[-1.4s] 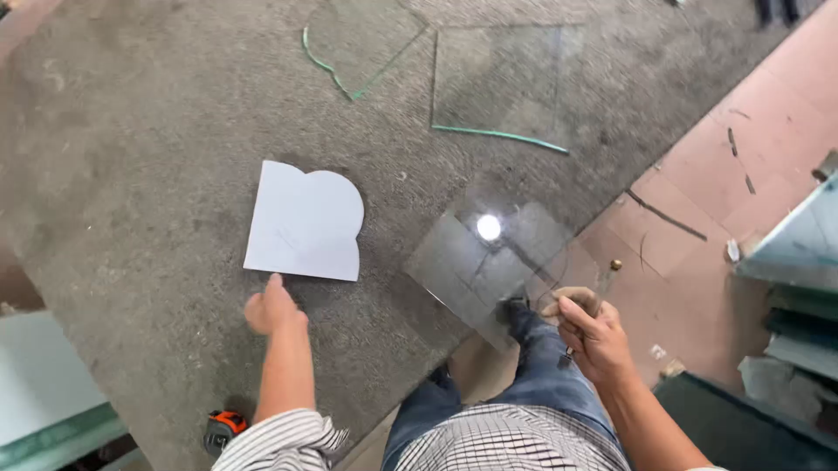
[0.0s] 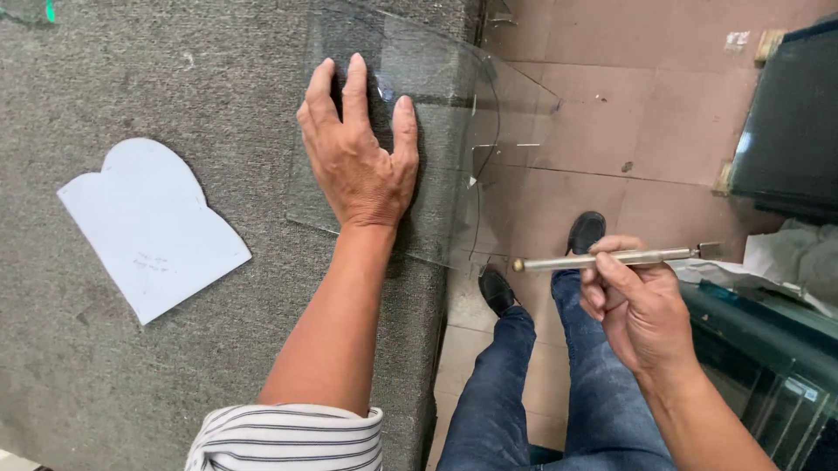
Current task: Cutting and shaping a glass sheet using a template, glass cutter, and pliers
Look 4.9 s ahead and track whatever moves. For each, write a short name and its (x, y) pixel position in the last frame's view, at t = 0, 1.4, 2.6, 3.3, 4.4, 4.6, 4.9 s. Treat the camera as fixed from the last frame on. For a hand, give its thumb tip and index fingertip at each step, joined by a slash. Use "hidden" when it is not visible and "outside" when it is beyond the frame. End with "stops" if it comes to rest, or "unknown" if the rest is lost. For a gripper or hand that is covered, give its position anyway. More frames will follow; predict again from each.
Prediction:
clear glass sheet with marked curves: (412, 137) (404, 153) (421, 139) (420, 132) stops
brass-tipped glass cutter: (615, 258) (544, 269) (547, 273) (553, 245) (553, 221) (552, 213) (555, 214)
right hand: (600, 259)/(598, 251) (584, 264)/(550, 264) (591, 262)/(560, 271) (598, 238)/(566, 245) (603, 206)/(570, 222) (599, 204)/(566, 211) (601, 206)/(569, 214)

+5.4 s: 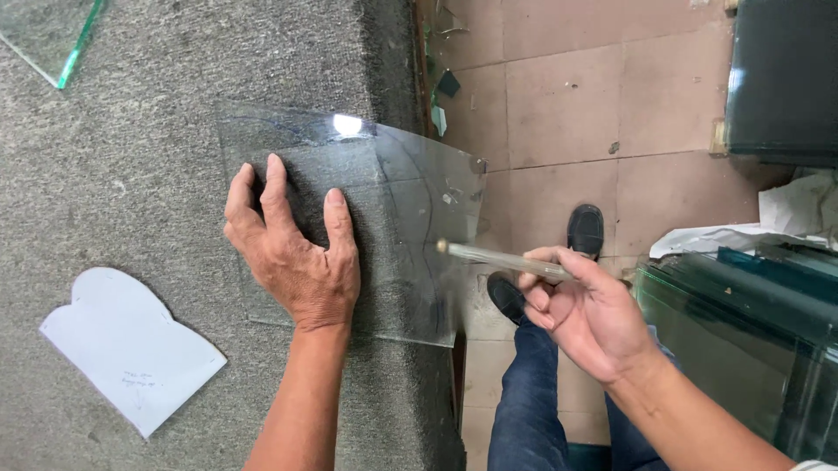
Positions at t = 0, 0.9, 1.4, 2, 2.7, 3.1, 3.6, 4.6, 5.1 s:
clear glass sheet with marked curves: (347, 225) (355, 228) (351, 228) (349, 227) (326, 257) (324, 259) (326, 254) (334, 249) (331, 248)
brass-tipped glass cutter: (513, 262) (519, 249) (525, 225) (567, 160) (521, 318) (540, 301) (520, 306) (522, 264) (518, 247)
left hand: (331, 193)/(275, 160) (333, 192)/(277, 159) (332, 190)/(275, 156) (331, 191)/(272, 158) (311, 231)/(278, 203) (320, 233)/(285, 206) (321, 232)/(285, 206) (322, 227)/(288, 200) (321, 226)/(288, 199)
right hand: (561, 253)/(528, 260) (569, 234)/(535, 245) (579, 202)/(545, 219) (524, 121)/(492, 147) (472, 291)/(479, 304) (611, 259)/(550, 297) (580, 281)/(531, 301) (580, 233)/(537, 259) (569, 208)/(529, 239)

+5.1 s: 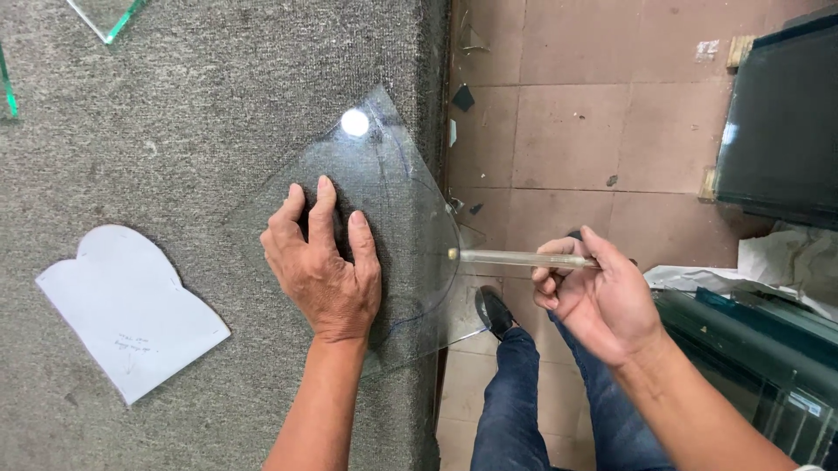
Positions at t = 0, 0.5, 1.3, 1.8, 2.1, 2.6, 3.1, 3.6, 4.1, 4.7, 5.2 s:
clear glass sheet with marked curves: (360, 235) (354, 241) (387, 259) (395, 250) (387, 252) (388, 253) stops
brass-tipped glass cutter: (530, 259) (519, 269) (560, 303) (544, 291) (551, 282) (551, 275) (549, 262) (541, 255) (535, 247) (536, 236) (530, 223)
left hand: (354, 213)/(326, 183) (357, 213)/(328, 183) (404, 231)/(384, 191) stops
right hand: (583, 229)/(543, 253) (482, 221)/(462, 247) (640, 265)/(577, 297) (618, 257)/(564, 286) (618, 252)/(572, 274) (618, 239)/(568, 268) (613, 229)/(567, 254) (606, 229)/(557, 252) (600, 238)/(550, 242) (605, 230)/(555, 234) (600, 214)/(555, 218)

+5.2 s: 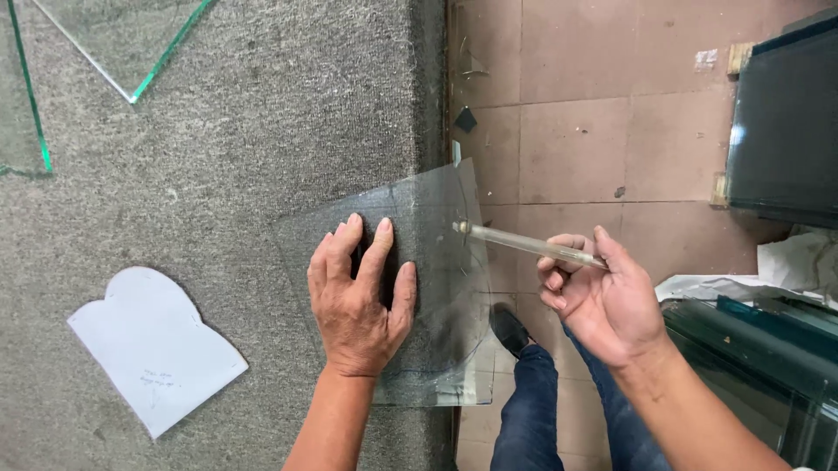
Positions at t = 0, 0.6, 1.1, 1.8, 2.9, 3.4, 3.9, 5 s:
clear glass sheet with marked curves: (395, 288) (403, 279) (398, 283) (351, 271) hidden (367, 317) (335, 307) (334, 353)
brass-tipped glass cutter: (533, 245) (527, 218) (537, 207) (533, 254) hidden (223, 128) stops
blue-handled pliers: hidden hidden hidden outside outside outside outside (516, 270)
left hand: (407, 263)/(388, 223) (409, 261)/(388, 223) (412, 264)/(389, 223) (396, 253)/(297, 187) unknown
right hand: (601, 233)/(556, 240) (587, 202)/(546, 216) (596, 189)/(557, 203) (498, 266)/(503, 258) outside unknown

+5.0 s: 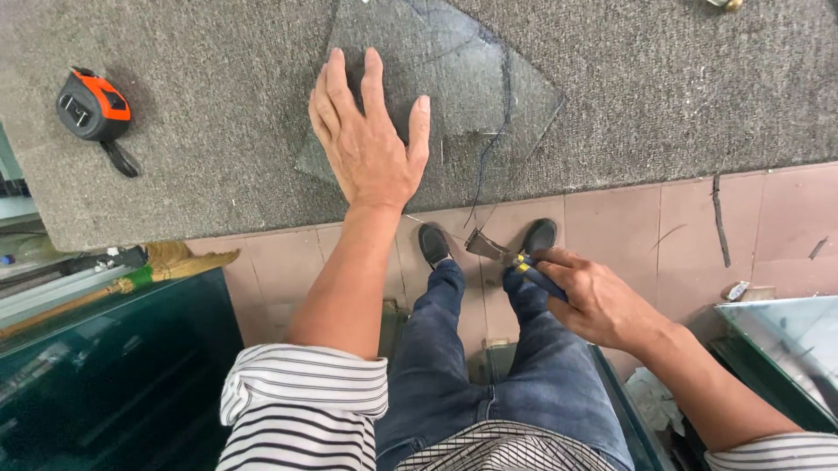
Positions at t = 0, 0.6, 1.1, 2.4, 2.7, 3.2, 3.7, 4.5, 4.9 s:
clear glass sheet with marked curves: (432, 118) (428, 114) (429, 110) (422, 114) (426, 120) (436, 125) (445, 131) (422, 131) (441, 132)
blue-handled pliers: (517, 263) (514, 260) (513, 259) (525, 236) (505, 273) (523, 256) (516, 272) (519, 328) (510, 294)
left hand: (421, 98)/(373, 54) (420, 99)/(371, 54) (419, 98)/(370, 53) (416, 102)/(366, 56) (430, 126)/(392, 70) (436, 133)/(400, 74) (404, 120)/(328, 87) (344, 110)/(347, 122) (396, 41)/(363, 55)
right hand: (556, 297)/(533, 278) (551, 291)/(527, 280) (549, 290)/(520, 271) (582, 256)/(578, 258) (543, 306)/(528, 287) (535, 301)/(531, 282) (544, 314)/(526, 309) (534, 373)/(513, 348) (521, 342)/(506, 328)

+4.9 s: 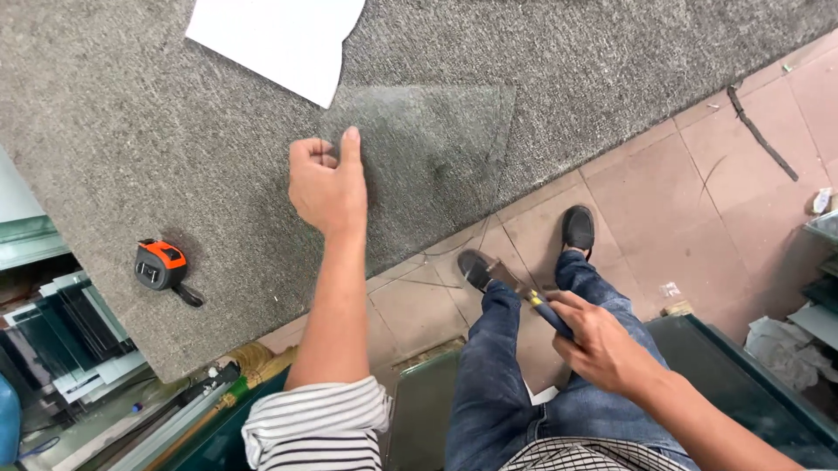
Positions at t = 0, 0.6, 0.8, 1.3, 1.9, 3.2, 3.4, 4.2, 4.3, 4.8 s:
blue-handled pliers: (530, 296) (507, 278) (506, 277) (506, 279) (505, 279) (495, 290) (493, 295) (513, 271) (513, 271) (527, 247)
left hand: (350, 132)/(330, 152) (414, 133)/(378, 106) (414, 133)/(379, 107) (415, 134)/(382, 107) (416, 135)/(382, 104) (421, 142)/(388, 109) (426, 154)/(397, 118) stops
right hand: (561, 337)/(543, 328) (545, 318)/(537, 306) (543, 315)/(536, 305) (538, 317)/(529, 303) (535, 321)/(531, 305) (532, 328)/(514, 326) (526, 336)/(520, 323) (554, 304)/(541, 293) (552, 303)/(542, 292) (564, 280)/(560, 269)

